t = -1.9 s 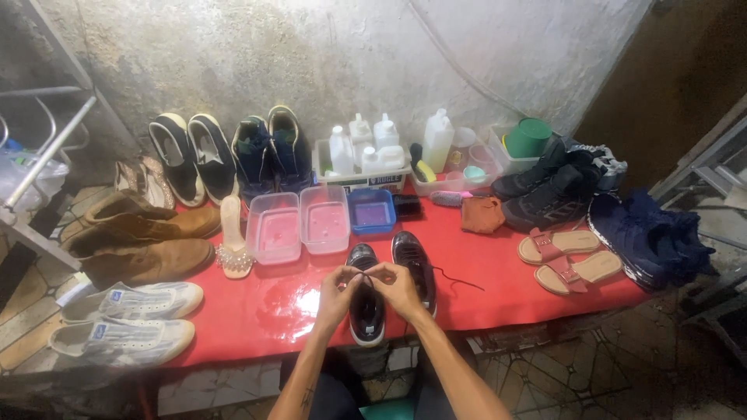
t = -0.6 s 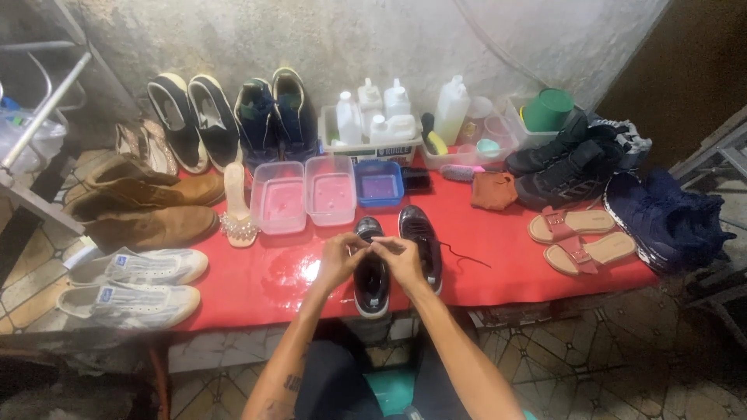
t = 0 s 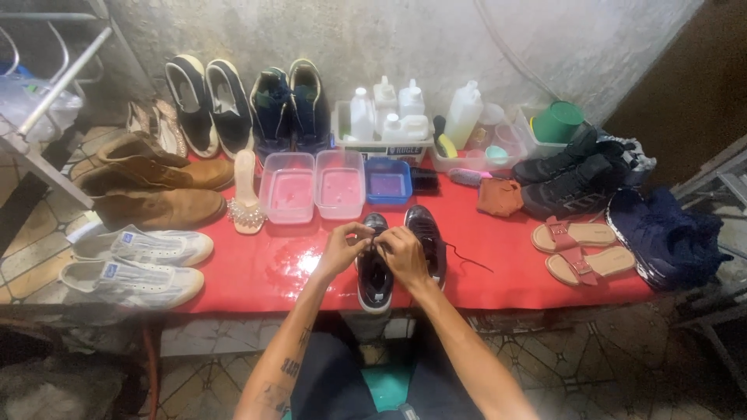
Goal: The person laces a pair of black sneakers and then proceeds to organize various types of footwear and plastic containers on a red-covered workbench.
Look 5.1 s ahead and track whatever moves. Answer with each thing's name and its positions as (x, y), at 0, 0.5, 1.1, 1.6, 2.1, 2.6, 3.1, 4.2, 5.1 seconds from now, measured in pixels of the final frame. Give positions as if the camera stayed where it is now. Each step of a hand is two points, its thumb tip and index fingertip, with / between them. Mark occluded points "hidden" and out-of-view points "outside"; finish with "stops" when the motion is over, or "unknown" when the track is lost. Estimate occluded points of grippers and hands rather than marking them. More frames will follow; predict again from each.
black sneaker with white sole: (426, 247) (426, 247) (426, 247) (426, 247) (427, 249) (428, 253) (432, 257) (442, 265) (441, 260)
left hand: (371, 241)/(374, 229) (367, 242)/(370, 232) (363, 245)/(363, 241) (361, 244)/(364, 228) (415, 248)/(421, 232) (410, 236)/(412, 232) (382, 228)/(376, 233) (452, 230)/(451, 225) (453, 217)/(464, 224)
right hand: (378, 243)/(376, 242) (384, 250)/(387, 249) (388, 268)/(397, 269) (401, 276)/(410, 261) (443, 245)/(446, 241) (442, 244)/(446, 249) (478, 240)/(477, 247) (465, 224)/(465, 213) (458, 233)/(458, 235)

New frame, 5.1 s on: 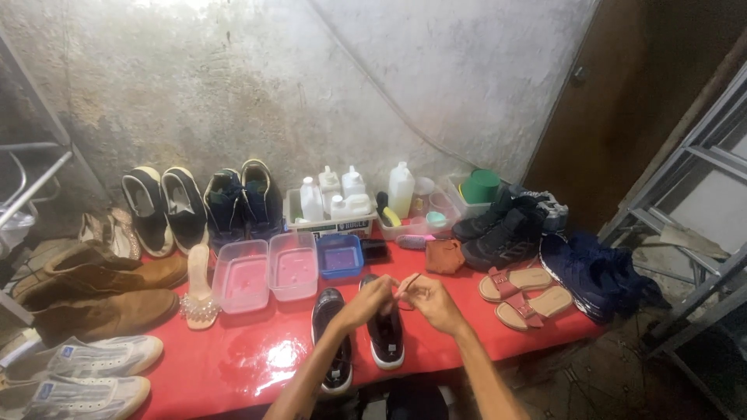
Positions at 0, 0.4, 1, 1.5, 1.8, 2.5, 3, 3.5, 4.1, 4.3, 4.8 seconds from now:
left hand: (390, 282)/(403, 287) (389, 286)/(394, 282) (356, 304)/(360, 285) (375, 309)/(372, 307) (370, 311)/(370, 309) (381, 298)/(381, 288) (384, 299)/(383, 291) (379, 287)/(377, 286) (364, 285)/(362, 280) (364, 283)/(361, 273) (364, 292)/(364, 286)
right hand: (394, 295)/(394, 297) (397, 281)/(389, 282) (411, 295)/(414, 277) (386, 306)/(388, 303) (394, 305)/(393, 303) (388, 300)/(386, 286) (385, 295)/(383, 288) (384, 291)/(382, 287) (391, 289)/(388, 287) (389, 291)/(388, 287) (385, 292)/(386, 284)

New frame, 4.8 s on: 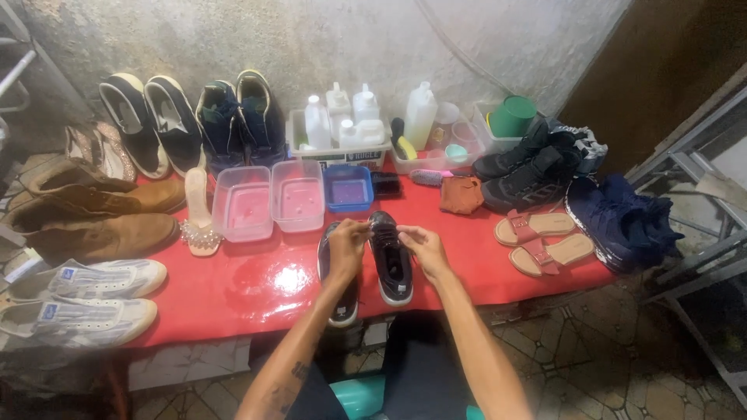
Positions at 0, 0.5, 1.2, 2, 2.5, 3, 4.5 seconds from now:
left hand: (373, 231)/(374, 225) (391, 243)/(388, 246) (393, 238)/(390, 241) (375, 246)/(379, 244) (395, 245)/(401, 230) (397, 236)/(395, 230) (398, 245)/(394, 228)
right hand: (396, 232)/(397, 224) (406, 222)/(405, 233) (403, 241)/(405, 235) (411, 243)/(409, 242) (405, 244)/(401, 226) (403, 236)/(401, 234) (396, 238)/(395, 232)

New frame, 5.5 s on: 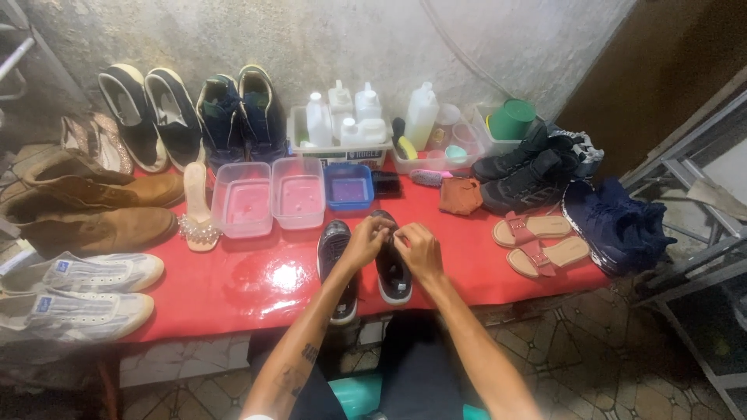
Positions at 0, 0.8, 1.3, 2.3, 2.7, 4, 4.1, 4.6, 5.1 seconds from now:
black sneaker with white sole: (391, 260) (391, 259) (389, 259) (394, 261) (376, 265) (378, 263) (379, 263) (376, 257) (378, 256)
left hand: (389, 232)/(395, 227) (380, 247)/(374, 241) (379, 240)/(377, 237) (356, 315)/(339, 253) (366, 315)/(344, 252) (373, 315)/(335, 249) (373, 313)/(334, 252) (357, 280)/(349, 253) (356, 284)/(348, 257)
right hand: (396, 236)/(397, 237) (401, 245)/(411, 246) (399, 253)/(407, 258) (397, 275)/(403, 238) (383, 279)/(384, 251) (383, 270)/(397, 240) (377, 275)/(398, 240) (374, 275)/(386, 248) (378, 279)/(387, 252)

